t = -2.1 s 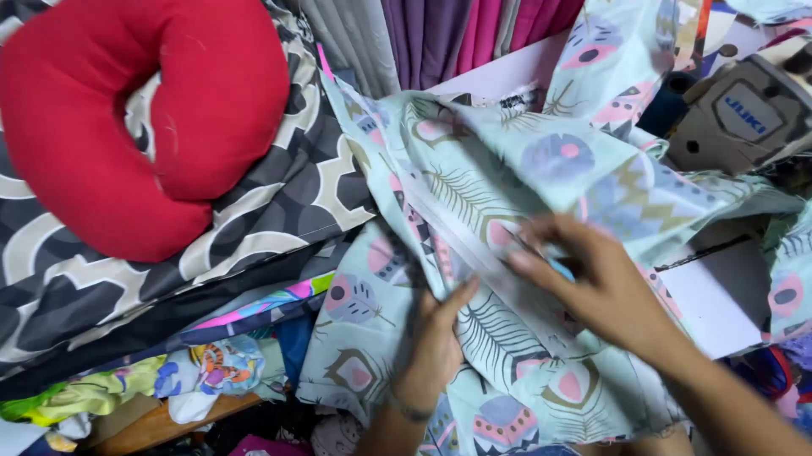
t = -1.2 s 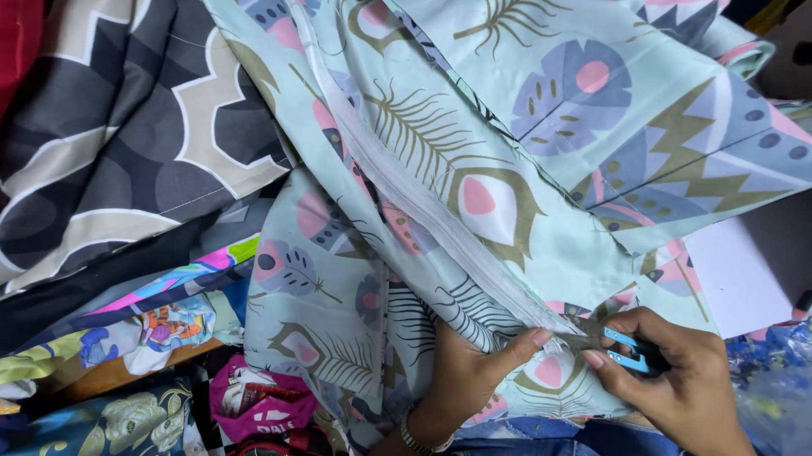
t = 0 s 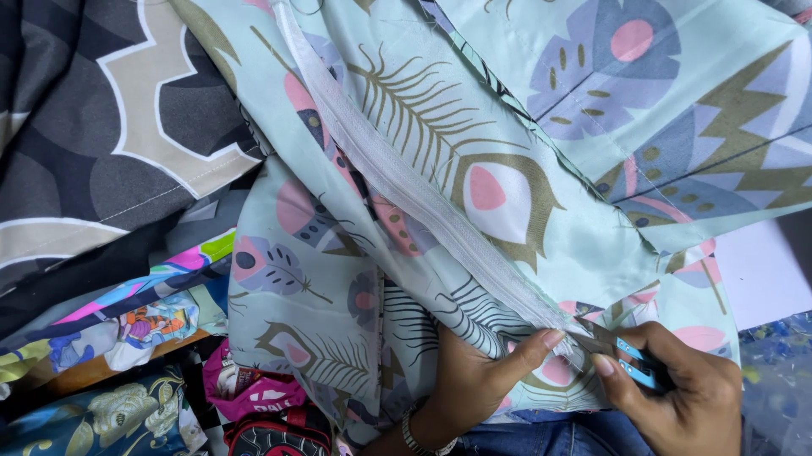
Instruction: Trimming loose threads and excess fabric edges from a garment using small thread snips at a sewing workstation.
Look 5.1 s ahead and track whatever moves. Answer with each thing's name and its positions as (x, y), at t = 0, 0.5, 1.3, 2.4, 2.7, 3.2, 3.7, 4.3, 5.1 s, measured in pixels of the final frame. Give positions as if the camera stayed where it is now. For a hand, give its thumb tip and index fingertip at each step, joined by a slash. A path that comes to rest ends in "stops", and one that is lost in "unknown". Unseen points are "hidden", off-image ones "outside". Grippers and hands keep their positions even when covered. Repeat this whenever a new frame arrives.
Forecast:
blue-handled thread snips: (619, 353) (611, 344) (602, 343) (605, 335) (607, 364) (586, 338) (590, 334) (583, 327) (596, 326)
left hand: (558, 330)/(531, 272) (553, 328)/(527, 268) (521, 316)/(482, 246) (526, 303)/(499, 240) (518, 294)/(494, 240) (519, 303)/(490, 242) (520, 300)/(492, 240) (506, 282)/(489, 238) (502, 284)/(470, 218)
right hand: (601, 357)/(616, 357) (592, 349)/(609, 346) (586, 347)/(602, 348) (598, 337)/(598, 346) (579, 359)/(625, 359) (556, 337)/(598, 329) (564, 327)/(596, 328) (555, 326)/(598, 319) (578, 327)/(612, 322)

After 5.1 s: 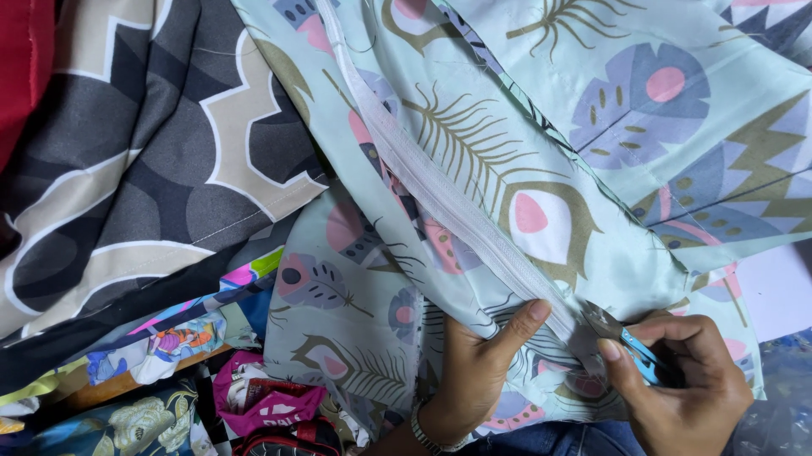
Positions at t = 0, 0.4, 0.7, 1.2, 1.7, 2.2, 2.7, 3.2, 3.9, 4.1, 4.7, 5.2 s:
blue-handled thread snips: (624, 342) (607, 334) (600, 329) (612, 331) (596, 327) (603, 328) (598, 329) (591, 322) (580, 310) (585, 310) (572, 300) (576, 299)
left hand: (543, 304)/(507, 240) (538, 294)/(507, 240) (541, 296)/(515, 245) (541, 296)/(510, 240) (539, 296)/(517, 250) (542, 299)/(517, 249) (529, 289)/(499, 233) (530, 294)/(487, 232) (527, 289)/(495, 233) (529, 289)/(488, 225) (492, 265)/(481, 232) (490, 265)/(482, 232)
right hand: (607, 342)/(640, 338) (582, 334)/(619, 334) (576, 327)/(616, 324) (589, 332)/(623, 328) (574, 326)/(611, 325) (582, 322)/(613, 328) (577, 326)/(610, 329) (572, 317)/(603, 323) (558, 309)/(596, 311) (560, 301)/(593, 310) (549, 295)/(585, 299) (559, 288)/(587, 303)

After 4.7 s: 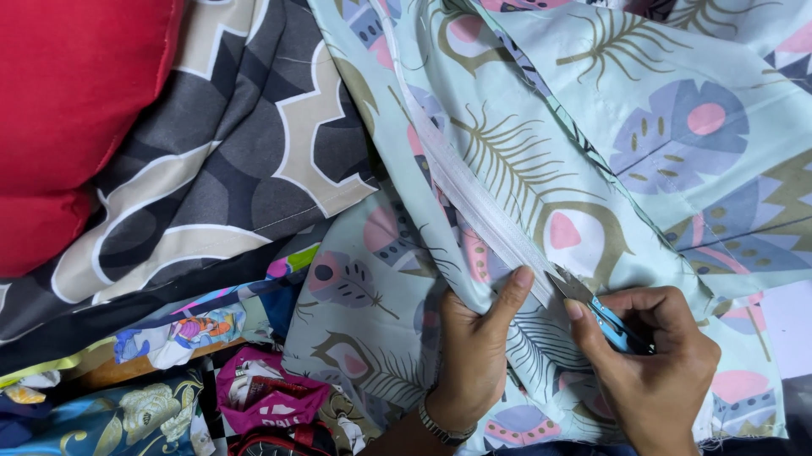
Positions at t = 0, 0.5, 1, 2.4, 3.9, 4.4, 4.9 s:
blue-handled thread snips: (599, 313) (603, 312) (588, 305) (579, 291) (578, 295) (570, 287) (607, 283)
left hand: (528, 270)/(517, 239) (526, 270)/(517, 239) (519, 266)/(502, 221) (520, 265)/(511, 233) stops
right hand: (576, 307)/(612, 313) (586, 301)/(614, 317) (565, 299)/(600, 305) (555, 277)/(584, 289) (553, 289)/(592, 294) (546, 283)/(584, 286) (582, 258)/(608, 268)

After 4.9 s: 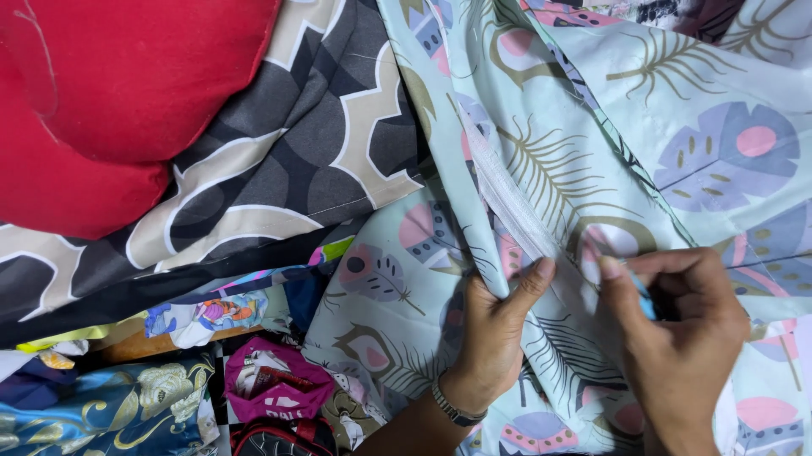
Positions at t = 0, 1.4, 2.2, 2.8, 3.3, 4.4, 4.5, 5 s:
blue-handled thread snips: (634, 289) (774, 316) (630, 335) (659, 327) (689, 393) (654, 366) (673, 358) (640, 368)
mint feather-print garment with white zipper: (596, 250) (612, 278) (629, 288) (626, 290) (633, 286) (620, 283) (619, 284) (610, 294)
left hand: (554, 262)/(542, 233) (551, 325)/(530, 317) (597, 327)/(568, 266) (594, 321)/(550, 249) (587, 347)/(553, 277) (603, 339)/(576, 279) (590, 326)/(572, 277) (595, 336)/(585, 289)
right hand: (611, 262)/(637, 274) (790, 330)/(784, 313) (612, 341)/(638, 330) (668, 312)/(658, 342) (669, 387)/(690, 370) (637, 370)/(642, 365) (670, 369)/(657, 365) (616, 384)/(640, 363)

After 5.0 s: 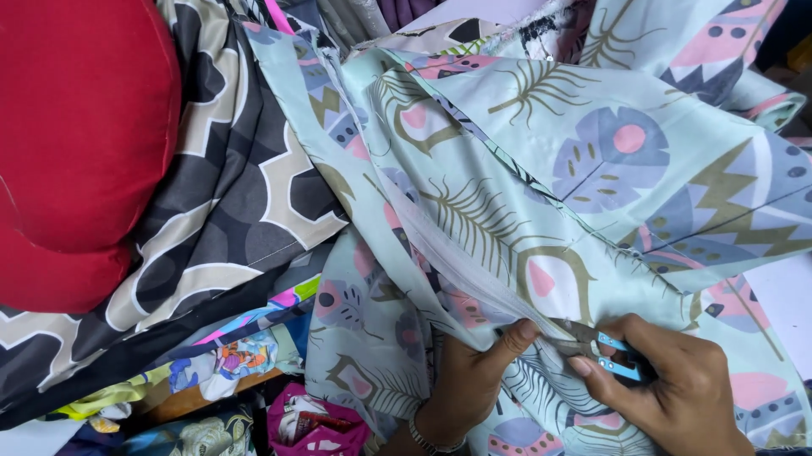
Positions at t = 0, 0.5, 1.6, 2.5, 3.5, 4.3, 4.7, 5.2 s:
blue-handled thread snips: (601, 347) (622, 353) (609, 351) (705, 368) (674, 375) (651, 381) stops
left hand: (532, 320)/(524, 279) (565, 338)/(553, 295) (562, 339)/(555, 316) (570, 341)/(559, 322) (608, 364)/(579, 311) (601, 367)/(570, 308) stops
right hand: (580, 366)/(602, 343) (603, 371)/(624, 343) (590, 361)/(614, 367) (630, 376)/(692, 373) (633, 377)/(633, 353) (634, 395)/(651, 372) (632, 390)/(643, 382) (634, 389)/(641, 379)

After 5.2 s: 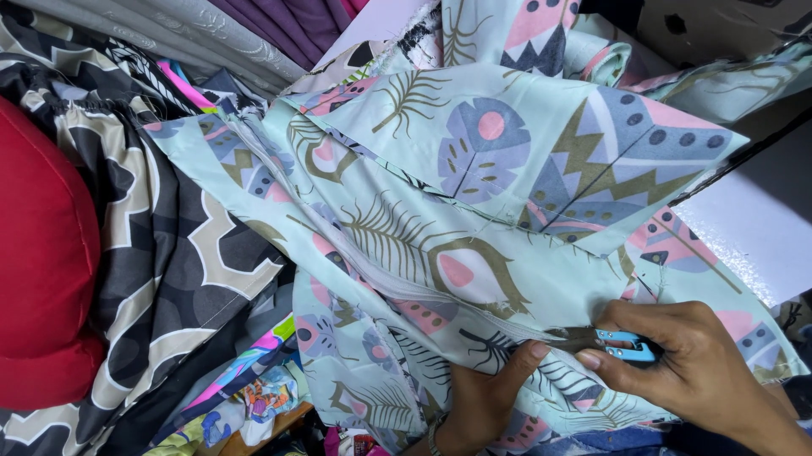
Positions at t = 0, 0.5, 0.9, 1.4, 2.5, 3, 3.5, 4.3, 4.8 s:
blue-handled thread snips: (601, 342) (613, 341) (600, 341) (609, 337) (688, 301) (691, 342) (649, 359) stops
left hand: (538, 340)/(503, 287) (541, 340)/(506, 288) (540, 337)/(513, 290) (542, 338)/(507, 291) (542, 343)/(512, 297) (596, 370)/(527, 302) (592, 368)/(509, 295) (598, 370)/(530, 302) (594, 375)/(569, 334)
right hand: (584, 356)/(594, 344) (592, 357)/(608, 342) (578, 360)/(605, 334) (590, 353)/(617, 341) (710, 298)/(670, 327) (674, 346)/(671, 355) (634, 384)/(655, 346) (637, 380)/(662, 339) (632, 385)/(663, 350)

